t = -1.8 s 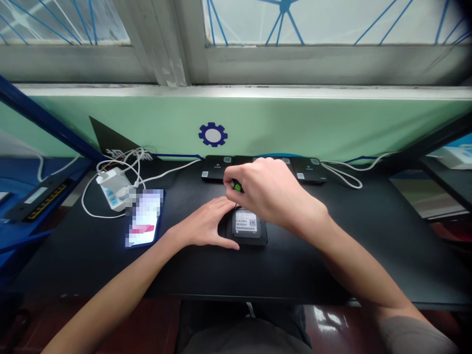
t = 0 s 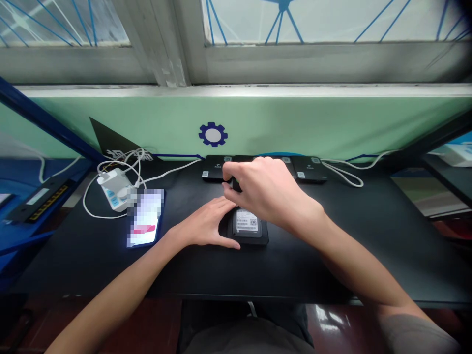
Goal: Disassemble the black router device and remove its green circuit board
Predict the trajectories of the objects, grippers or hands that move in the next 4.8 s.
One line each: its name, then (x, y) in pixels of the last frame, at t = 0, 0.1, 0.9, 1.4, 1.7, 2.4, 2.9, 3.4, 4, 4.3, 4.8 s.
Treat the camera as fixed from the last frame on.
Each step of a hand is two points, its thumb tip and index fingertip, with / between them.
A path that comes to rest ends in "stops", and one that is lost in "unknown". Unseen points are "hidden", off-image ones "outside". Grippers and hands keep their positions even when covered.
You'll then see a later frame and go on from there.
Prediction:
right hand: (232, 182)/(234, 185) (236, 183)/(232, 183) (233, 185)/(230, 183) (218, 185)/(237, 189) (234, 188)/(231, 183) (233, 181)/(234, 170) (226, 183)/(237, 184) (226, 179)/(242, 183) (222, 179)/(236, 177) (237, 187)/(233, 177) (235, 188)/(232, 182)

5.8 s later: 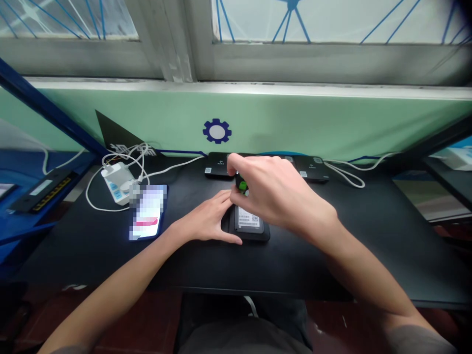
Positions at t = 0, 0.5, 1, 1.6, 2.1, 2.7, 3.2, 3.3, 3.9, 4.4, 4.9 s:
green and black screwdriver: (242, 186) (237, 186) (237, 186) (240, 182) (241, 182) (240, 184) (245, 183) (245, 182) (251, 179) (257, 178) (261, 176)
left hand: (244, 248)/(249, 200) (243, 247)/(247, 203) (244, 247)/(247, 203) (244, 247)/(249, 200) (245, 247)/(248, 201) (244, 247)/(248, 202) (244, 247)/(248, 200) (244, 246)/(248, 200) (244, 247)/(248, 198) (226, 200)/(235, 192) (226, 201)/(233, 200)
right hand: (237, 185)/(236, 180) (229, 188)/(232, 182) (224, 183)/(237, 182) (231, 175)/(244, 181) (235, 180)/(240, 180) (231, 184)/(238, 183) (240, 185)/(239, 176) (237, 185)/(242, 183) (248, 176)/(251, 184) (258, 168)/(262, 176) (260, 168)/(263, 171)

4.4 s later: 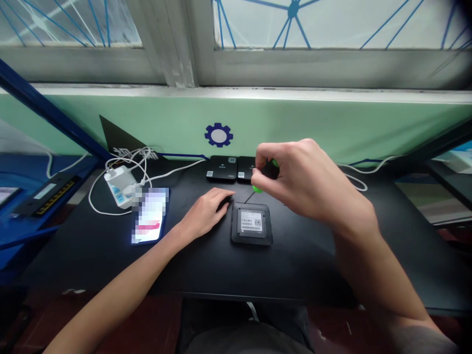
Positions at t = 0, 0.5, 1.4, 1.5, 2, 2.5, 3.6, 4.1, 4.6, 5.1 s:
green and black screwdriver: (260, 181) (264, 179) (299, 142) (292, 146) (289, 146) (286, 162) (238, 191) (303, 188) (299, 199) (299, 201)
tiny metal screw: hidden hidden (241, 176) (241, 179) (241, 176) (248, 202) hidden hidden hidden hidden
left hand: (229, 202)/(238, 194) (228, 203)/(235, 202) (222, 202)/(232, 193) (221, 201)/(233, 189) (223, 201)/(227, 190) (222, 196)/(227, 186) (221, 189)/(218, 179) (229, 189)/(230, 189) (232, 196)/(232, 194) (232, 198)/(232, 195)
right hand: (262, 171)/(266, 179) (263, 170)/(266, 174) (294, 124)/(300, 145) (288, 128)/(299, 147) (283, 129)/(295, 146) (279, 143)/(291, 156) (221, 192)/(223, 195) (290, 189)/(292, 192) (287, 200)/(288, 201) (285, 200)/(288, 203)

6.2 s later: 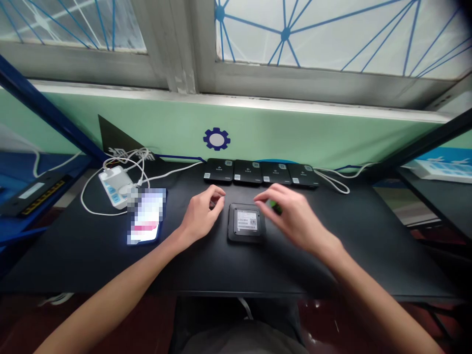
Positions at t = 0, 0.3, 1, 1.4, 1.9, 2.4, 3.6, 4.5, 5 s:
green and black screwdriver: (274, 206) (249, 235) (245, 249) (219, 240) (260, 217) (243, 217) (270, 193) (278, 190) (291, 193)
right hand: (258, 204)/(255, 205) (207, 225)/(202, 223) (207, 232)/(197, 228) (201, 239)/(205, 247) (261, 189)/(261, 222) (231, 206)/(234, 233) (251, 192)/(276, 205) (250, 196)/(278, 201) (263, 196)/(288, 207)

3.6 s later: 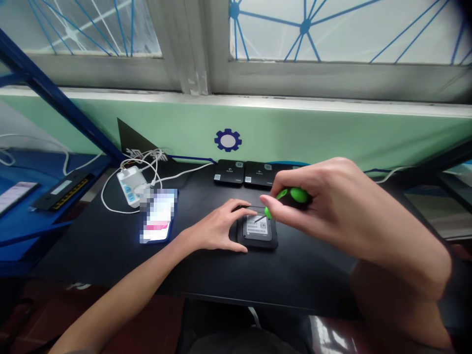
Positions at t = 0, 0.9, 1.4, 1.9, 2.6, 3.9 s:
green and black screwdriver: (284, 202) (294, 200) (310, 205) (292, 198) (284, 199) (287, 196)
left hand: (248, 255)/(259, 212) (248, 254)/(259, 206) (247, 253)/(261, 204) (246, 247)/(258, 198) (246, 248)/(254, 195) (243, 246)/(250, 191)
right hand: (263, 200)/(291, 215) (262, 205)/(293, 211) (277, 207)/(306, 219) (265, 198)/(287, 208) (256, 200)/(278, 211) (261, 197)/(283, 207)

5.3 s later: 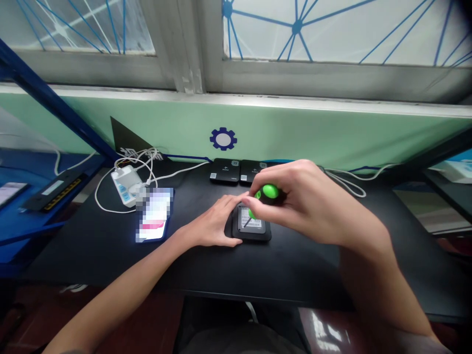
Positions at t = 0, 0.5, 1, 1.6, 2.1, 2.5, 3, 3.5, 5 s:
green and black screwdriver: (263, 199) (252, 204) (251, 206) (250, 214) (244, 207) (247, 210) (249, 208) (245, 206) (245, 211)
left hand: (242, 242)/(251, 197) (243, 242)/(251, 206) (244, 242)/(249, 208) (246, 244)/(252, 220) (249, 242)/(253, 216) (248, 244)/(248, 228) (246, 242)/(248, 222) (245, 242)/(247, 226) (241, 241)/(253, 212)
right hand: (247, 199)/(258, 208) (232, 208)/(253, 217) (229, 213)/(248, 216) (249, 219)/(250, 220) (220, 206)/(255, 217) (247, 206)/(260, 218) (237, 211)/(248, 218) (238, 204)/(245, 212) (243, 197)/(241, 192)

